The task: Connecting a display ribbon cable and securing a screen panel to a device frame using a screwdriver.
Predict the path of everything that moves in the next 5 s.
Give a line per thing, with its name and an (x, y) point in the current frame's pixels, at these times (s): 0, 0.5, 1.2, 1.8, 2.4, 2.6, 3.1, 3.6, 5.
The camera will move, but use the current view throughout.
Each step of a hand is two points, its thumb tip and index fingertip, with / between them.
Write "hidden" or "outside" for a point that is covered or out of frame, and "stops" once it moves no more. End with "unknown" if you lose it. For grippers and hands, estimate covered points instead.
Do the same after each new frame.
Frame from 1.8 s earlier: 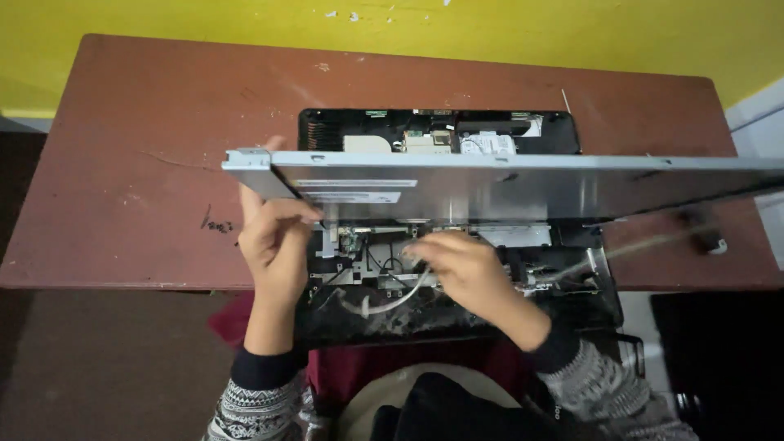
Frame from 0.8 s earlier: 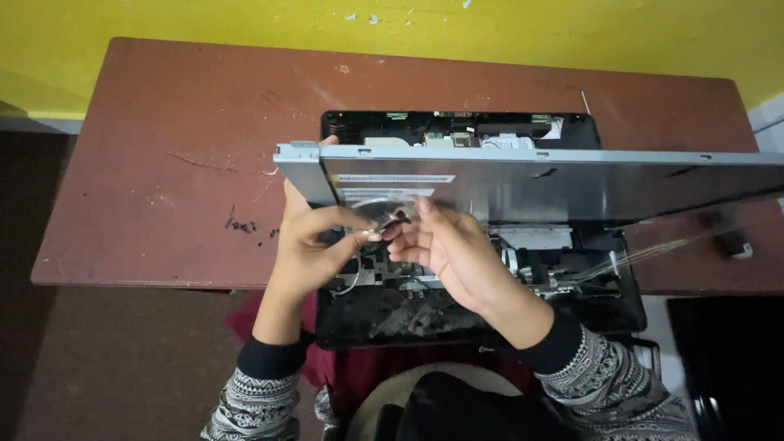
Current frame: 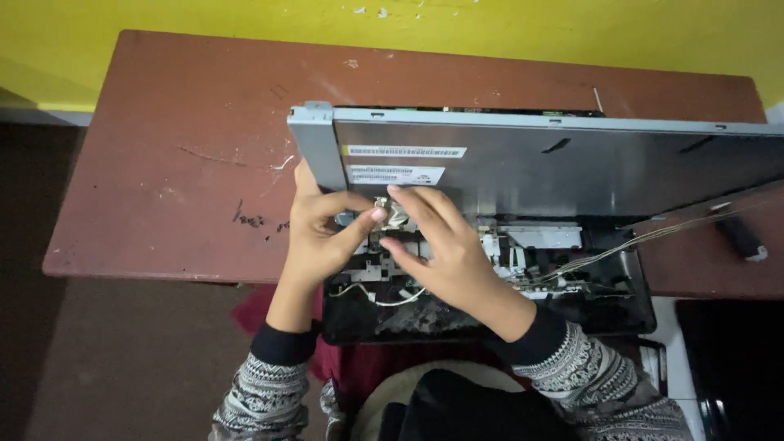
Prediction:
LCD screen panel with silver frame: (521, 168) (524, 163) (517, 152) (513, 151) (513, 150) (514, 149) (513, 144) (520, 160) (515, 144)
display cable with yellow-tipped connector: (391, 213) (391, 212) (438, 216) (437, 212) (433, 209) (437, 204) (442, 224) (377, 202) (432, 201)
left hand: (382, 213)/(377, 214) (385, 207)/(379, 212) (381, 200)/(375, 199) (374, 197)/(369, 208) (373, 191)/(368, 203) (372, 189)/(365, 204) (374, 189)/(369, 198) (385, 213)/(382, 210) (334, 203)/(306, 186)
right hand: (387, 235)/(388, 188) (390, 222)/(381, 197) (451, 220)/(440, 211) (478, 201)/(432, 209) (463, 209)/(426, 206) (479, 193)/(437, 197) (450, 226)/(446, 230) (390, 216)/(383, 202) (467, 210)/(444, 203)

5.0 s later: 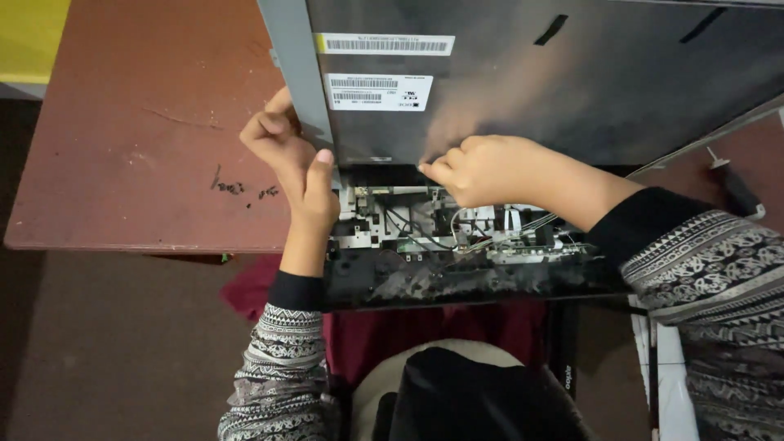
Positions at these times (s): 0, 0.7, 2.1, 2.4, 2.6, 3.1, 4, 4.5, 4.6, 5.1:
LCD screen panel with silver frame: (514, 76) (505, 98) (587, 222) (440, 81) (458, 143) (465, 150) (460, 157) (464, 156) (463, 154) (448, 177)
black device chassis: (478, 179) (478, 179) (478, 179) (478, 179) (478, 179) (478, 179) (478, 179) (478, 179) (478, 179) (460, 199)
left hand: (319, 148)/(288, 131) (319, 150)/(286, 134) (272, 343)/(267, 241) (229, 82)/outside (294, 139)/(287, 127) (316, 149)/(313, 160) (287, 153)/(291, 159) (332, 182)/(298, 178) (333, 182)/(300, 180) (310, 174)/(300, 187)

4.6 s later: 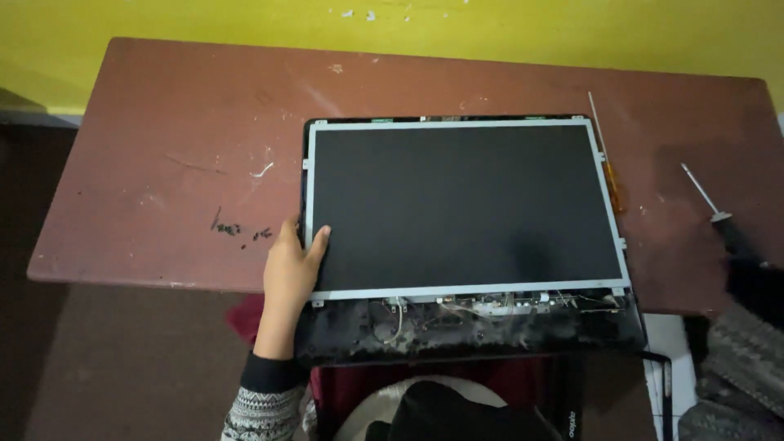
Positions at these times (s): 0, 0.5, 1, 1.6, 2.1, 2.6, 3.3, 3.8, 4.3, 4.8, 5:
LCD screen panel with silver frame: (459, 206) (449, 219) (468, 218) (451, 197) stops
black device chassis: (463, 233) (456, 247) (461, 250) (460, 232) (434, 219) stops
long screwdriver with orange handle: (606, 160) (606, 160) (606, 160) (615, 199) (470, 97) (296, 174) (328, 188) (340, 227) (347, 258) (357, 245) (344, 247)
small black screw: hidden hidden hidden hidden hidden (253, 222) (271, 277) (281, 287) (301, 284) stops
left hand: (331, 230)/(300, 224) (311, 218)/(302, 228) (311, 220)/(298, 221) (302, 308)/(295, 288) (303, 297)/(301, 277) (287, 294)/(309, 280) (283, 281)/(280, 269) (293, 290)/(288, 290) (302, 292)/(303, 284) (300, 296)/(294, 277) (289, 300)/(282, 281)
right hand: (674, 168)/(672, 175) (604, 218)/(606, 212) (640, 191)/(613, 154) (628, 174)/(620, 160) (429, 132)/(423, 133) (279, 195)/(280, 204) (316, 225)/(320, 230) (323, 250)/(322, 258) (327, 276)/(324, 274) (334, 266)/(337, 273) (321, 267)/(328, 274)

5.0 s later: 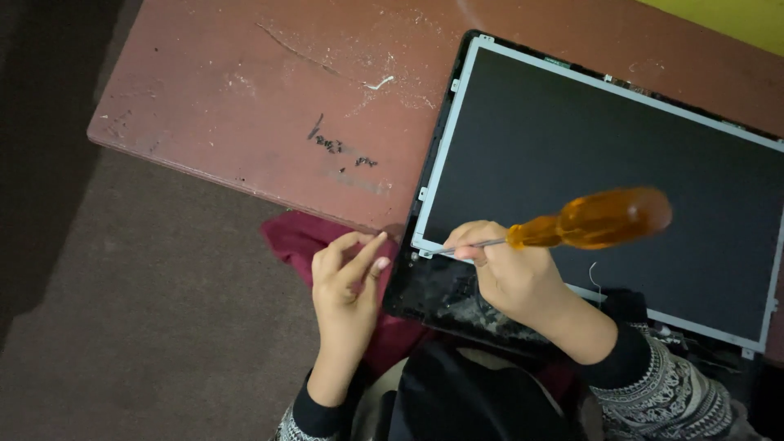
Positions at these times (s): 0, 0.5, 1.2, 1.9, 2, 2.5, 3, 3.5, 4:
long screwdriver with orange handle: (517, 236) (463, 234) (496, 258) (498, 259) (491, 256) (522, 276) (485, 281) (584, 281) (566, 237)
small black screw: hidden hidden hidden hidden (359, 207) (368, 252) (372, 245) (382, 244) (395, 251)
left hand: (387, 258)/(384, 236) (422, 250)/(431, 249) (403, 243)/(416, 233) (343, 190)/(333, 190) (357, 205)/(355, 202) (363, 244)/(367, 246) (369, 244)/(363, 222) (379, 244)/(376, 224) (388, 246)/(385, 227)
right hand: (454, 241)/(459, 252) (446, 252)/(443, 251) (439, 260)/(461, 272) (427, 254)/(463, 268) (427, 260)/(432, 250) (432, 246)/(472, 279) (429, 262)/(445, 274) (437, 256)/(429, 253) (431, 243)/(419, 245)

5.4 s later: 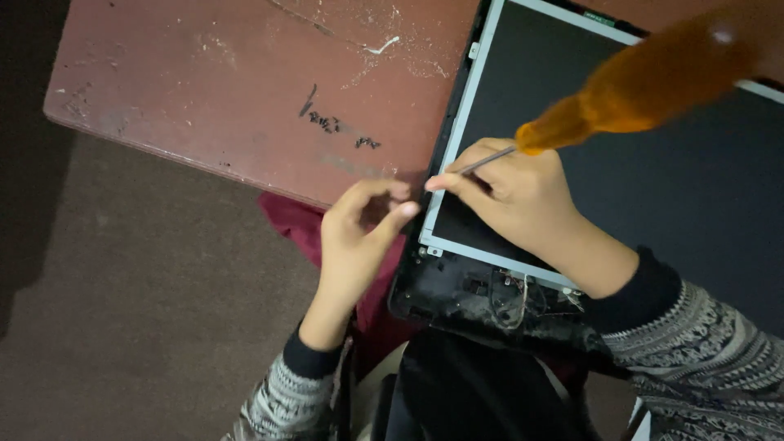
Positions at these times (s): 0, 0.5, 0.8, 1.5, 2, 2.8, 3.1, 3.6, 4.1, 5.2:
long screwdriver with orange handle: (529, 140) (523, 151) (528, 116) (503, 134) (474, 153) (491, 173) (473, 135) (544, 174) (528, 199) (698, 186)
small black screw: hidden (436, 183) (433, 183) hidden hidden hidden hidden (435, 183) (436, 187) (461, 312)
left hand: (423, 211)/(408, 186) (438, 184)/(440, 181) (426, 186)/(432, 176) (440, 193)/(450, 169) (440, 183)/(440, 176) (413, 173)/(435, 182) (413, 179)/(443, 186) (341, 150)/(361, 137) (346, 150)/(352, 144) (427, 337)/(432, 333)
right hand: (431, 173)/(450, 182) (447, 174)/(439, 182) (454, 162)/(441, 175) (438, 172)/(444, 174) (437, 175)/(461, 172) (450, 181)/(438, 186) (441, 174)/(471, 177) (624, 163)/(694, 192) (527, 252)/(572, 179) (616, 206)/(617, 198)

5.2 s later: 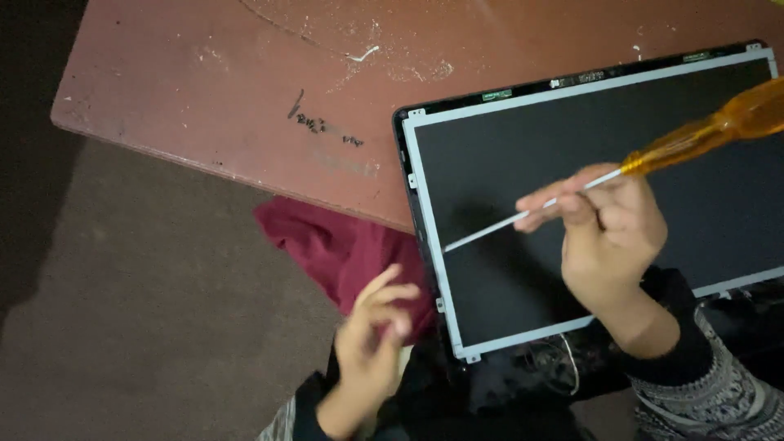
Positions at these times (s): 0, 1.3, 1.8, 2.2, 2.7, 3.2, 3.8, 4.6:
long screwdriver with orange handle: (633, 165) (612, 173) (550, 123) (526, 118) (503, 150) (448, 131) (464, 177) (487, 150)
small black screw: (446, 250) (402, 192) (414, 173) stops
left hand: (405, 323)/(411, 321) (389, 216)/(364, 173) (366, 216)/(336, 177) (367, 217)/(338, 178) (434, 196)/(414, 175) (426, 183)/(423, 153) (416, 175)/(423, 172) (405, 170)/(426, 174)
right hand: (567, 187)/(568, 182) (492, 182)/(488, 180) (465, 147)/(462, 150) (453, 146)/(450, 150) (432, 162)/(453, 167) (425, 155)/(431, 157) (419, 177)/(453, 183) (437, 162)/(430, 151)

